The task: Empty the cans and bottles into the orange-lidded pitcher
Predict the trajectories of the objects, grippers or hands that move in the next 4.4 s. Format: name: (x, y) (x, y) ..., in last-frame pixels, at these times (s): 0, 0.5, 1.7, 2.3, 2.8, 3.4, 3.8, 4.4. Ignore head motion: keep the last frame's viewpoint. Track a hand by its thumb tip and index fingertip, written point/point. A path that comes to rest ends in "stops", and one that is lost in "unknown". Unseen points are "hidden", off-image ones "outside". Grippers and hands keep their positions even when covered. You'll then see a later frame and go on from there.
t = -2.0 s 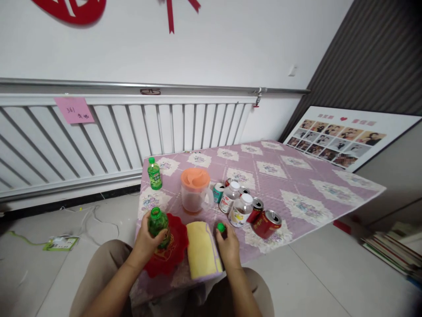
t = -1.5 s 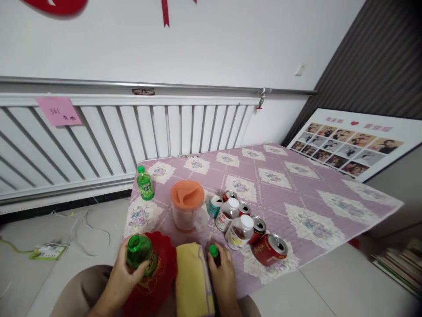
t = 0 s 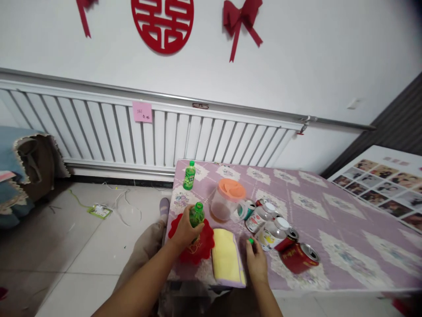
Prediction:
green bottle cap: (251, 241) (208, 200) (198, 205) (197, 205) (199, 205) (198, 204) (202, 199) (198, 204)
right hand: (247, 239)/(248, 237) (206, 204)/(206, 199) (202, 208)/(192, 203) (203, 208)/(192, 204) (200, 209)/(197, 206) (196, 208)/(198, 207) (202, 202)/(197, 195) (201, 208)/(191, 203)

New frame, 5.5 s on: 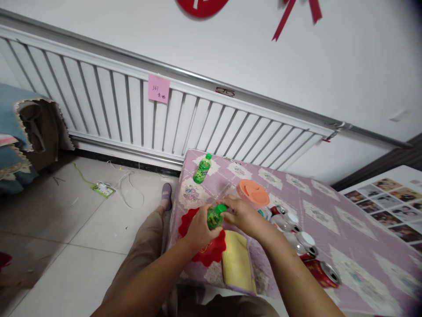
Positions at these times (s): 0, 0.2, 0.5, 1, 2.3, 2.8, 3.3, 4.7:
right hand: (224, 213)/(216, 210) (221, 213)/(220, 211) (217, 208)/(224, 211) (215, 206)/(223, 208) (215, 210)/(222, 199) (216, 208)/(225, 210) (221, 211)/(218, 202) (218, 210)/(217, 201)

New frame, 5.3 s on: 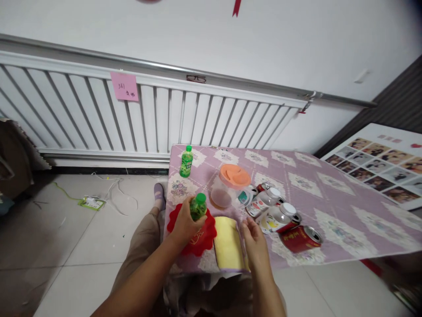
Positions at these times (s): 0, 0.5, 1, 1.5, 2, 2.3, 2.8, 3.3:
green tea bottle: (196, 211) (198, 211) (197, 213) (193, 216) (189, 219) (191, 218) (195, 211) hidden
yellow cloth: (229, 244) (233, 248) (250, 214) (193, 201) (194, 197) (201, 206) (220, 219) (198, 203)
left hand: (203, 215)/(194, 197) (203, 216)/(193, 196) (198, 221)/(194, 195) (201, 217)/(201, 202) (202, 220)/(202, 199) (203, 220)/(199, 198) (202, 220)/(192, 199) unknown
right hand: (242, 221)/(244, 217) (233, 238)/(238, 231) (246, 213)/(256, 206) (194, 213)/(200, 205) (193, 208)/(206, 186) (199, 215)/(212, 196) (218, 221)/(227, 209) (196, 210)/(207, 191)

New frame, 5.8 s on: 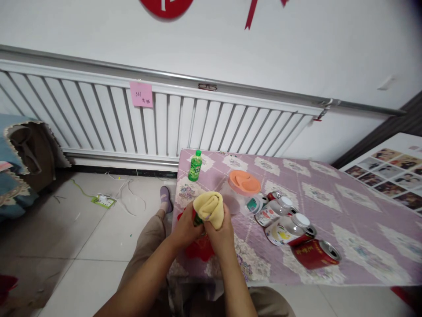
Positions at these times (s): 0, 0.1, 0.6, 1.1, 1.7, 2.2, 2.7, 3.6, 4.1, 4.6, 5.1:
yellow cloth: (210, 208) (211, 208) (224, 223) (202, 198) (215, 199) (206, 207) (212, 210) (212, 211) (213, 219) (214, 227) (212, 229)
left hand: (205, 224)/(202, 202) (204, 224)/(202, 203) (204, 226)/(198, 199) (206, 225)/(202, 205) (206, 225)/(200, 204) (205, 224)/(202, 204) (199, 223)/(202, 201) (197, 221)/(200, 203) (198, 221)/(198, 201) stops
right hand: (205, 218)/(218, 200) (207, 217)/(218, 201) (223, 221)/(227, 214) (201, 207)/(208, 188) (211, 200)/(217, 192) (202, 217)/(217, 202) (208, 217)/(216, 204) (208, 217)/(214, 204) (208, 221)/(214, 210) (212, 223)/(214, 215) (211, 223)/(212, 216)

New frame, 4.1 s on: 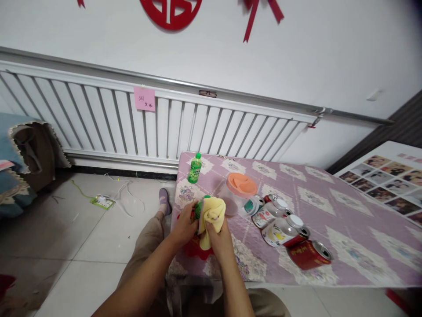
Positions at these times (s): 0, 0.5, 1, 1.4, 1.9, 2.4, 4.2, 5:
yellow cloth: (212, 218) (213, 225) (211, 228) stops
left hand: (198, 220)/(198, 201) (197, 223)/(200, 202) (200, 222)/(197, 203) (196, 222)/(200, 206) (198, 222)/(197, 204) (197, 225)/(198, 201) (197, 223)/(195, 210) (197, 225)/(198, 210)

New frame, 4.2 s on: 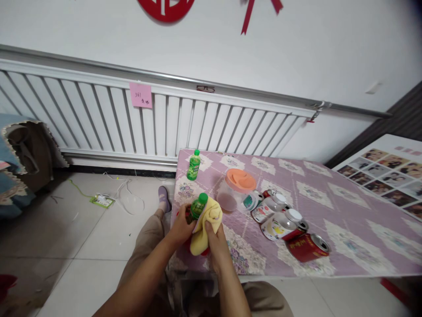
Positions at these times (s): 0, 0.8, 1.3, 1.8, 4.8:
green tea bottle: (197, 210) (197, 212) (198, 212) (198, 211) (205, 215)
yellow cloth: (206, 225) (208, 224) (208, 224) (216, 229) (217, 257)
left hand: (196, 219)/(194, 206) (196, 221)/(197, 206) (203, 222)/(195, 206) (204, 226)/(202, 203) (215, 256)/(214, 235)
right hand: (207, 219)/(209, 212) (208, 219)/(212, 210) (208, 220)/(212, 211) (225, 229)/(220, 220) (220, 263)/(227, 237)

